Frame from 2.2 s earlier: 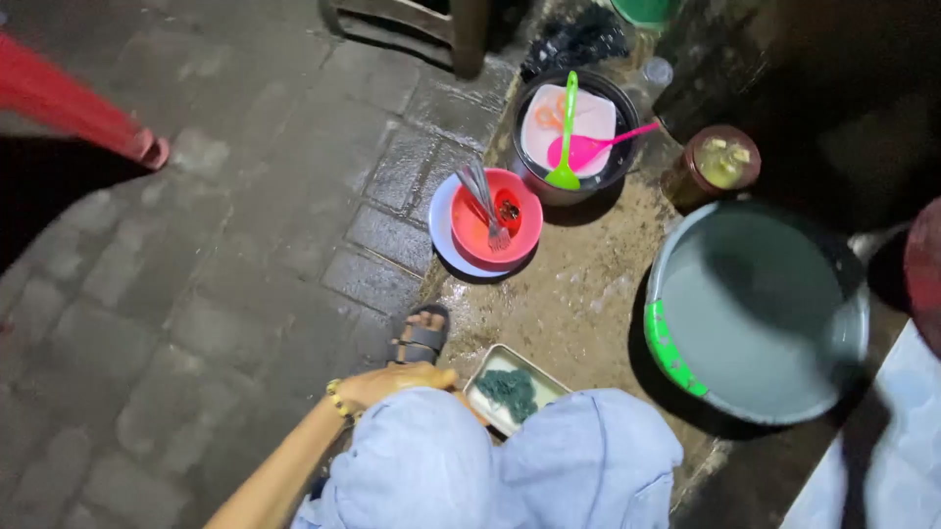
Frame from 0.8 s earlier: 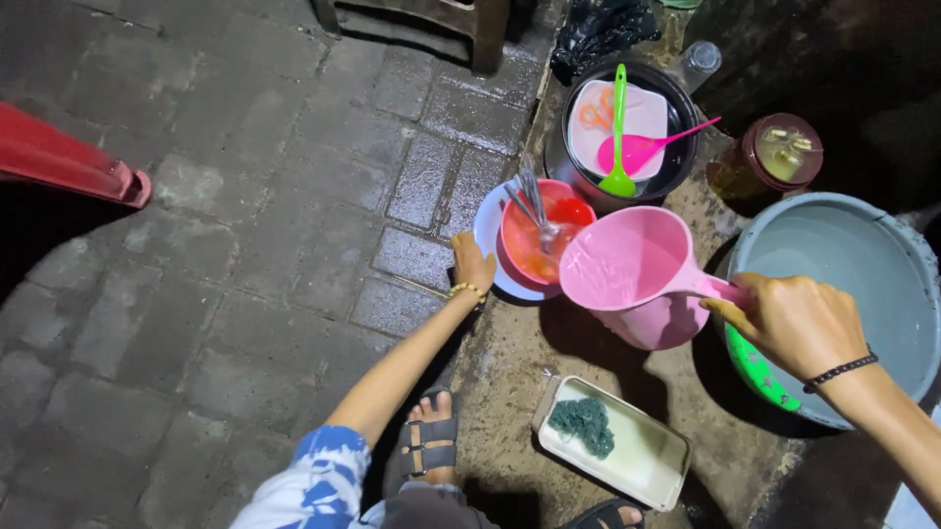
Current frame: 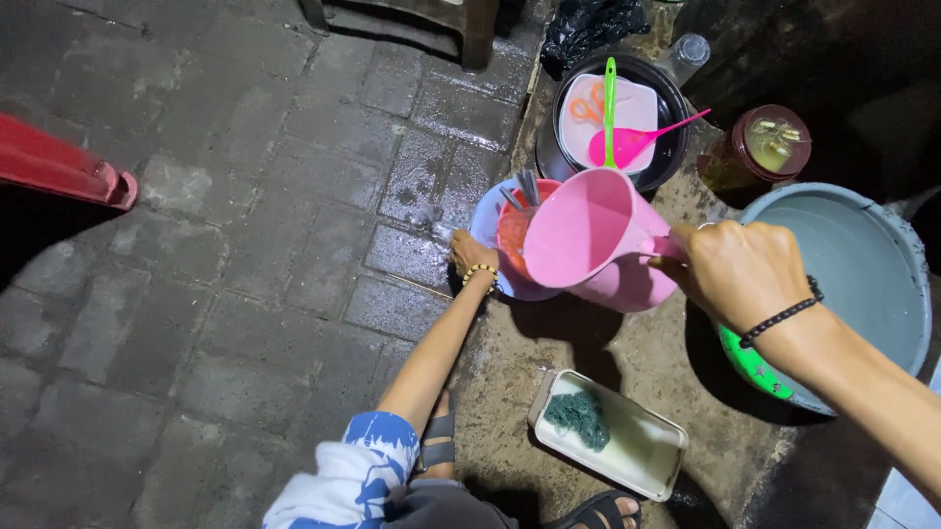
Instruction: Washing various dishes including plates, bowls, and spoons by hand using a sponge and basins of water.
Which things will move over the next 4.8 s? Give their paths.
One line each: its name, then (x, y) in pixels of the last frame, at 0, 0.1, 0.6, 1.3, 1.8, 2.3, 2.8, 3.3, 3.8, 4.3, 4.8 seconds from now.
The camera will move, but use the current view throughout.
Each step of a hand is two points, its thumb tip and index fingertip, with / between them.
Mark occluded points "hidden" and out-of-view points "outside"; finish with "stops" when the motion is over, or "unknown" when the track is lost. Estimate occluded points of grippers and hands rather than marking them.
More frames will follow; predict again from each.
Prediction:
pink plastic water dipper: (603, 242) (615, 234) (662, 216) (727, 150) hidden hidden hidden hidden hidden hidden hidden
white rectangular soap tray: (610, 435) (610, 435) (610, 435) (610, 435) (610, 435) (610, 435) (623, 429) (685, 350) (674, 348) (681, 367) (681, 367)
dark green scouring sponge: (578, 417) (578, 417) (578, 417) (578, 417) (578, 417) (578, 417) (578, 417) (578, 417) (615, 326) (626, 375) (626, 374)
left hand: (486, 247)/(467, 235) (492, 244)/(465, 223) (477, 250)/(471, 217) (560, 221)/(564, 218) (544, 210)/(534, 191) (538, 248)/(551, 227) (559, 301)/(575, 290) (618, 351)/(624, 348) (627, 291)/(642, 280) (511, 250)/(539, 233) (508, 234)/(518, 235)
right hand: (665, 257)/(703, 254) (681, 248)/(717, 244) (719, 239)/(747, 247) (724, 235)/(720, 207) (675, 300)/(702, 288) (642, 317)/(644, 304) (659, 423)/(666, 429) (791, 324)/(796, 324) (657, 321)/(648, 311) (640, 386)/(629, 353) (635, 390)/(645, 369)

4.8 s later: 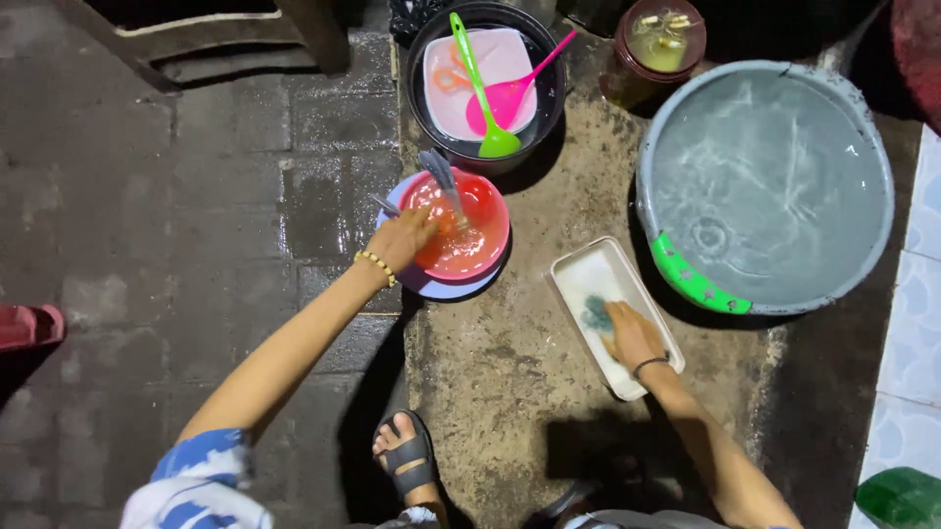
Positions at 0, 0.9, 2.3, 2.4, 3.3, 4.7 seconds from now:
dark green scouring sponge: (598, 314) (492, 202) (621, 286) (607, 292) (473, 220) (565, 329)
metal fork: hidden (441, 228) (503, 341) (496, 356) stops
metal fork: hidden hidden hidden hidden (460, 229) (478, 288)
left hand: (421, 228)/(433, 225) (439, 247)/(443, 252) (514, 330)/(505, 329) (497, 300)/(498, 291) (463, 260)/(465, 263) (472, 271)/(479, 270)
right hand: (602, 333)/(605, 309) (497, 180)/(497, 179) (610, 285)/(629, 278) (598, 293)/(614, 278) (451, 202)/(472, 194) (539, 315)/(545, 301)

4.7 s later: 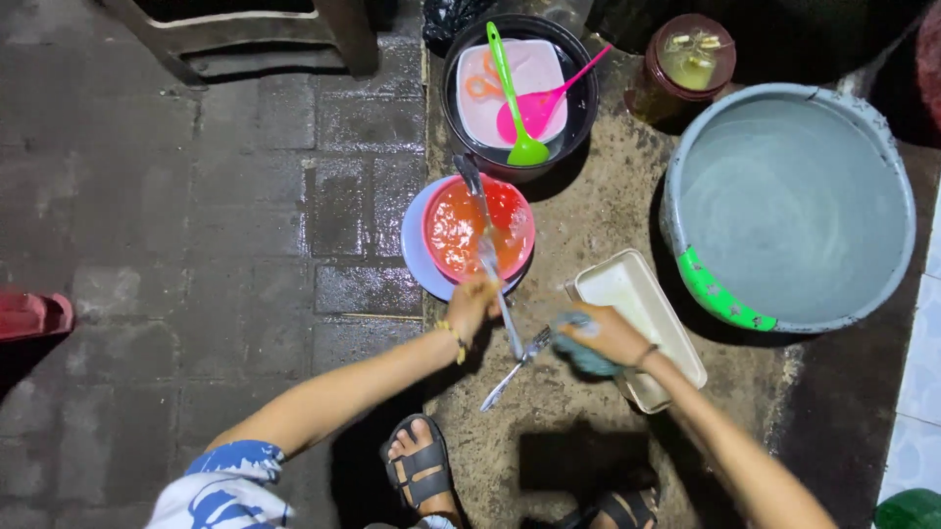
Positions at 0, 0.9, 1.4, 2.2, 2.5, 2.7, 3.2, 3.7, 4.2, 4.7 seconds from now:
dark green scouring sponge: (582, 344) (636, 304) (497, 207) (505, 205) (478, 235) (493, 255) (631, 328) (614, 318) (498, 213) (489, 223)
metal fork: (501, 300) (531, 356) stops
metal spoon: hidden (446, 210) (476, 233) (472, 249) (459, 214) (466, 234) (520, 364) stops
metal spoon: hidden hidden hidden hidden hidden hidden (453, 255) (468, 248) (487, 239) (476, 232)
left hand: (494, 283)/(501, 282) (467, 213)/(471, 220) (490, 247)/(488, 250) (473, 258)/(475, 258) (462, 208)/(467, 199) (470, 207)/(486, 216) (526, 343)/(523, 354) (472, 240)/(477, 226) (496, 257)/(502, 251) (474, 257)/(474, 257)
right hand: (560, 330)/(566, 316) (633, 314)/(642, 283) (481, 200)/(498, 191) (509, 198)/(518, 174) (450, 225)/(479, 204) (471, 253)/(482, 231) (631, 334)/(633, 319) (618, 333)/(617, 307) (492, 222)/(502, 196) (490, 204)/(506, 185)

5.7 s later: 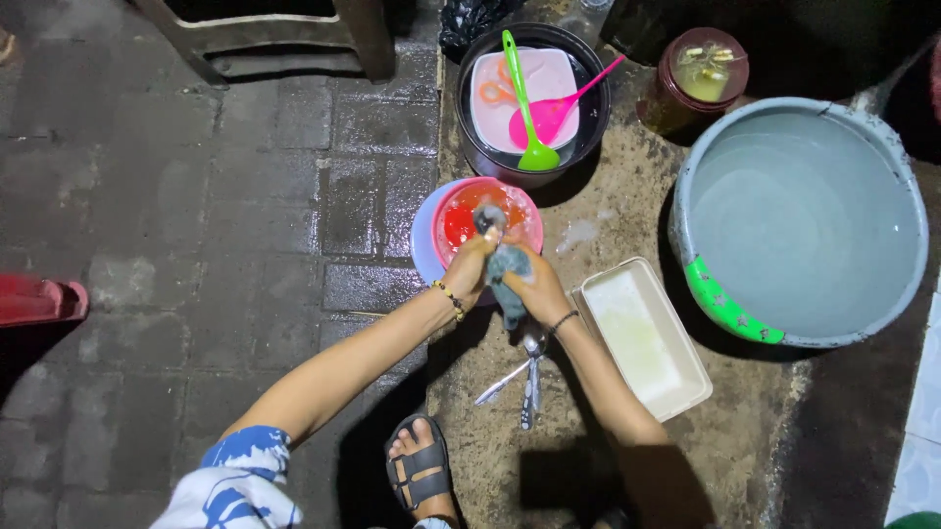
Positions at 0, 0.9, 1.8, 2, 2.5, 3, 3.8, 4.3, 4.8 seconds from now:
dark green scouring sponge: (509, 278) (625, 338) (498, 221) (489, 245) (508, 238) (494, 235) (502, 225) (529, 224) (535, 242)
metal spoon: (494, 247) (505, 374) stops
small red plastic cup: (462, 222) hidden (486, 244) (483, 242) (494, 234) (484, 224) (492, 236) (510, 226) (504, 228)
left hand: (493, 224)/(503, 236) (494, 248)/(497, 215) (486, 189)/(497, 204) (485, 199)/(494, 212) (497, 211)/(501, 229) (485, 199)/(496, 210) (501, 244)/(502, 230) (501, 243)/(504, 226) (494, 237)/(494, 207)
right hand: (500, 281)/(503, 257) (622, 356)/(622, 325) (496, 239)/(500, 211) (494, 260)/(487, 235) (499, 257)/(511, 229) (478, 247)/(498, 217) (491, 229)/(497, 213) (543, 193)/(538, 192) (513, 239)/(524, 234)

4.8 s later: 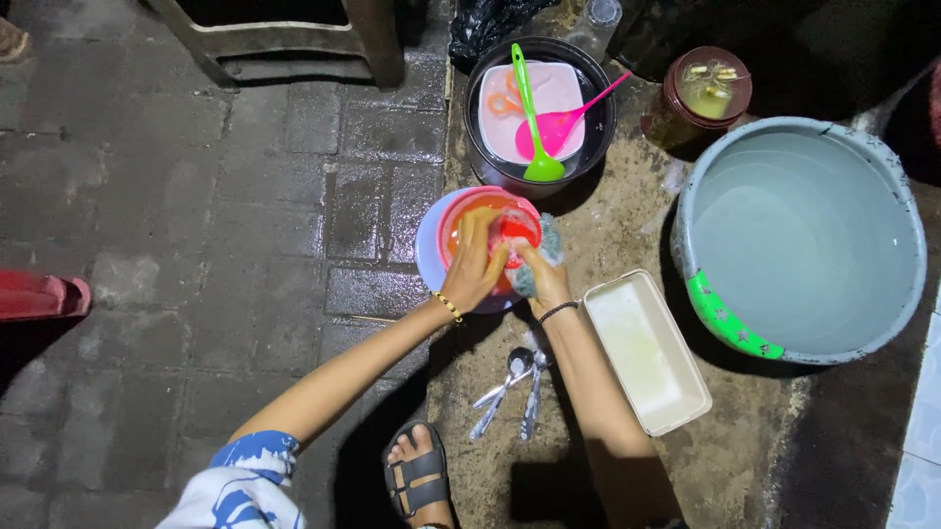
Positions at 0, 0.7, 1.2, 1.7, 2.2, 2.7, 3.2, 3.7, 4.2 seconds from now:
dark green scouring sponge: (541, 250) (639, 331) (631, 359) (661, 407) (677, 417) (600, 255) (520, 259) (543, 244) (523, 245)
pink plastic bowl: (490, 240) (490, 240) (495, 246) (522, 236) (605, 251) (630, 224) (550, 226) (533, 206) (540, 190)
small red plastic cup: (513, 235) (507, 406) stops
left hand: (502, 243)/(502, 214) (481, 296)/(470, 271) (462, 268)/(452, 227) (516, 235)/(481, 219) (587, 248)/(582, 185) (578, 228)/(573, 166) (503, 235)/(498, 183) (505, 201)/(489, 166) (513, 212)/(478, 165)
right hand: (519, 246)/(530, 241) (621, 344)/(641, 332) (624, 378)/(649, 359) (641, 412)/(668, 389) (673, 439)/(696, 410) (588, 277)/(610, 234) (520, 265)/(513, 249) (527, 256)/(526, 238) (522, 261)/(511, 225)

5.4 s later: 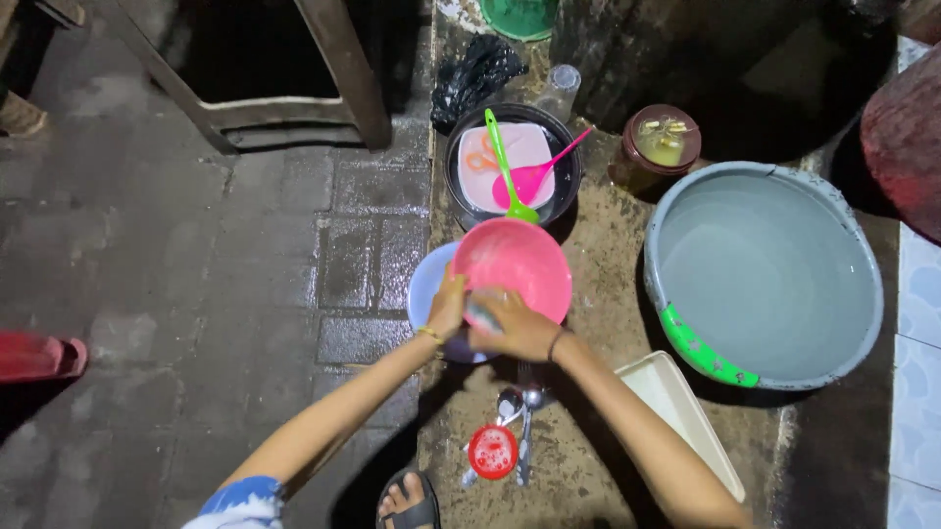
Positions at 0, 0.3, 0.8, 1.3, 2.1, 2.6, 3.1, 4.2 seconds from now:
dark green scouring sponge: (484, 312) (542, 302) (496, 294) (554, 220) (581, 287) (657, 393) (666, 436) (647, 433)
pink plastic bowl: (512, 276) (504, 317) (524, 268) (518, 271) (516, 257) (576, 412) (572, 464) (572, 464)
left hand: (477, 266)/(469, 251) (461, 281)/(464, 256) (494, 304)/(496, 272) (500, 308)/(505, 281) (475, 255)/(474, 233) (538, 467)/(554, 467) (507, 380)/(496, 373) (429, 289)/(428, 276)
right hand: (475, 328)/(473, 293) (526, 339)/(518, 296) (481, 301)/(496, 279) (554, 231)/(549, 230) (561, 288)/(570, 270) (636, 359)/(630, 358) (653, 436)/(662, 424) (654, 458)/(640, 406)

